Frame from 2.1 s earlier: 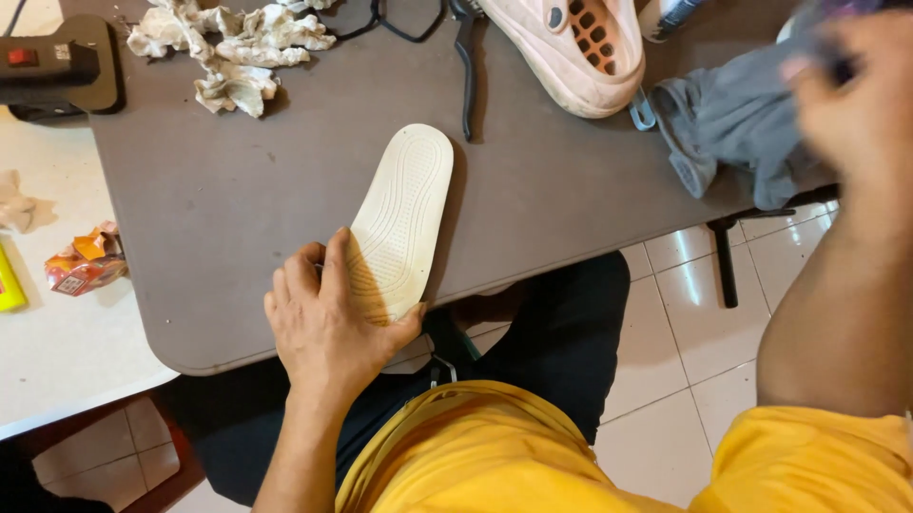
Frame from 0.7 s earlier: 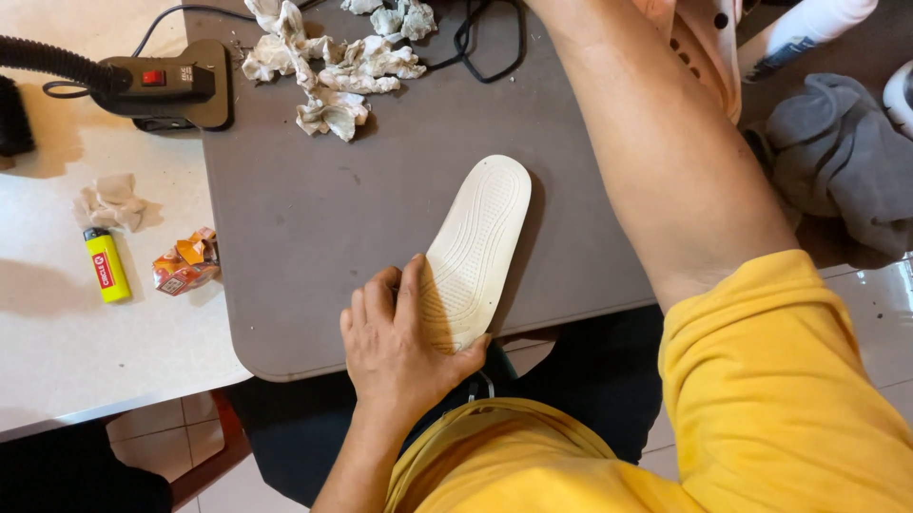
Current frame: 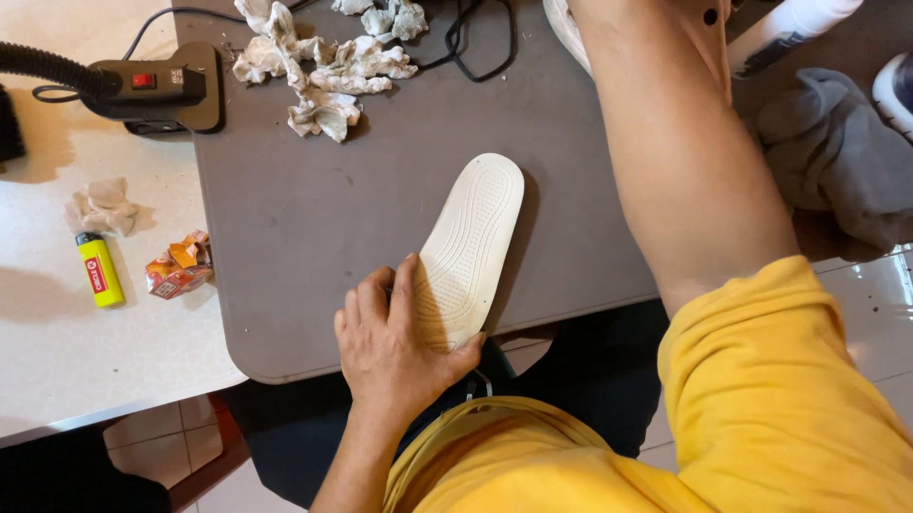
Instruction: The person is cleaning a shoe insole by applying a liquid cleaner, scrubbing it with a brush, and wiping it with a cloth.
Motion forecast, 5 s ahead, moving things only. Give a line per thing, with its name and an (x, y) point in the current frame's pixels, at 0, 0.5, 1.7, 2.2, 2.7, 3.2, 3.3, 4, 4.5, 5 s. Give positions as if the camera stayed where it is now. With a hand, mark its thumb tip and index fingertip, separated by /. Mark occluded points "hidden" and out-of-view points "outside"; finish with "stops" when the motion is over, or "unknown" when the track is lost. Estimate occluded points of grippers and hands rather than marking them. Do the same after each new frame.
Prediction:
dark gray scrub brush: hidden (539, 203) (531, 274) (532, 204) (501, 316) (573, 216) (552, 265) (555, 225) (558, 196) (517, 285)
right hand: (531, 40)/(525, 11) (560, 208)/(551, 191) (492, 259)/(485, 249) (499, 189)/(495, 172) (470, 296)/(457, 289) (533, 199)/(532, 187) (513, 241)/(509, 227) (508, 207)/(512, 196) (505, 178)/(506, 180) (467, 262)/(461, 255)

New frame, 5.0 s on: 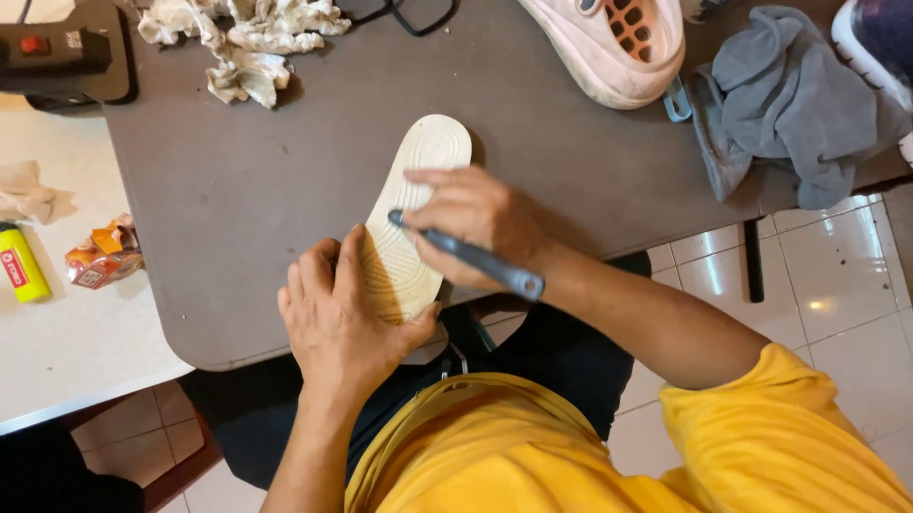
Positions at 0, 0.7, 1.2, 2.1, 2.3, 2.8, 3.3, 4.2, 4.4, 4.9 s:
dark gray scrub brush: (465, 252) (466, 250) (491, 126) (486, 157) (504, 167) (498, 164) (504, 272) (494, 155) (456, 228) (473, 159)
right hand: (411, 232)/(404, 224) (414, 229)/(404, 224) (438, 111)/(438, 113) (435, 136)/(434, 127) (448, 149)/(447, 143) (446, 133)/(450, 135) (439, 240)/(436, 233) (441, 130)/(443, 125) (401, 213)/(396, 206) (421, 135)/(421, 132)

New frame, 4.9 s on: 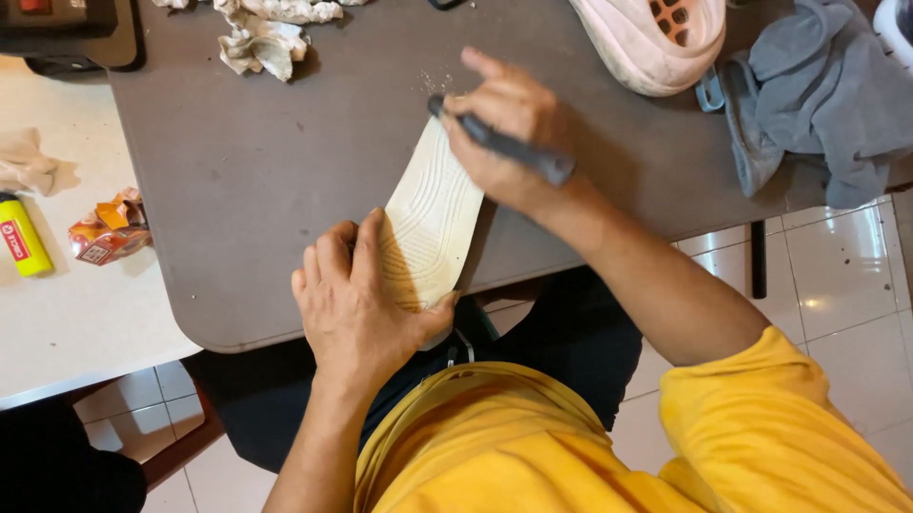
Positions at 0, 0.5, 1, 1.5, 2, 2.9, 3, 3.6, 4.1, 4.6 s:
dark gray scrub brush: (499, 143) (508, 268) (568, 163) (537, 248) (564, 219) (483, 179) (475, 230) (494, 168) (526, 243) (570, 142)
right hand: (446, 115)/(446, 111) (445, 239)/(442, 229) (504, 134)/(504, 131) (472, 211)/(474, 210) (493, 192)/(494, 184) (426, 152)/(426, 151) (412, 214)/(409, 201) (439, 143)/(439, 139) (458, 224)/(455, 217) (505, 121)/(506, 106)

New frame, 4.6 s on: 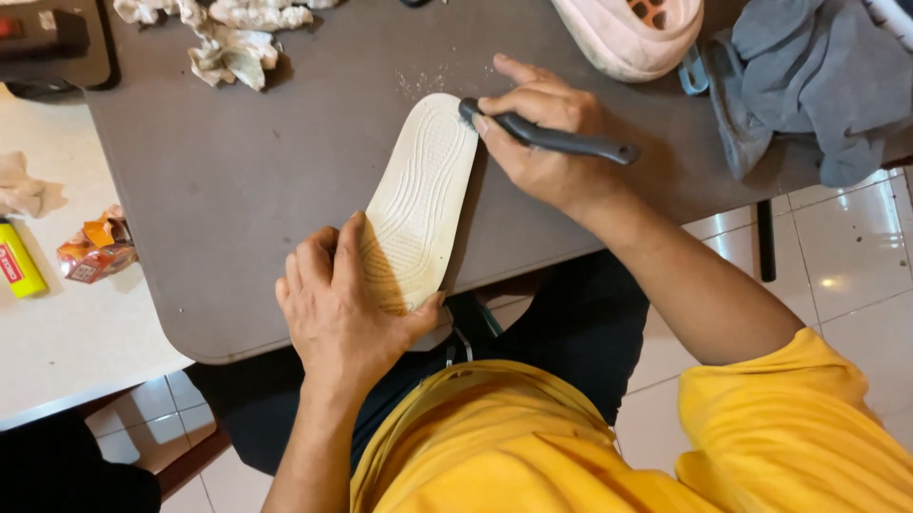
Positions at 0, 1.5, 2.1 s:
dark gray scrub brush: (545, 137) (474, 135) (478, 121)
right hand: (478, 119)/(478, 105) (422, 118)/(420, 114) (421, 99)/(426, 107)

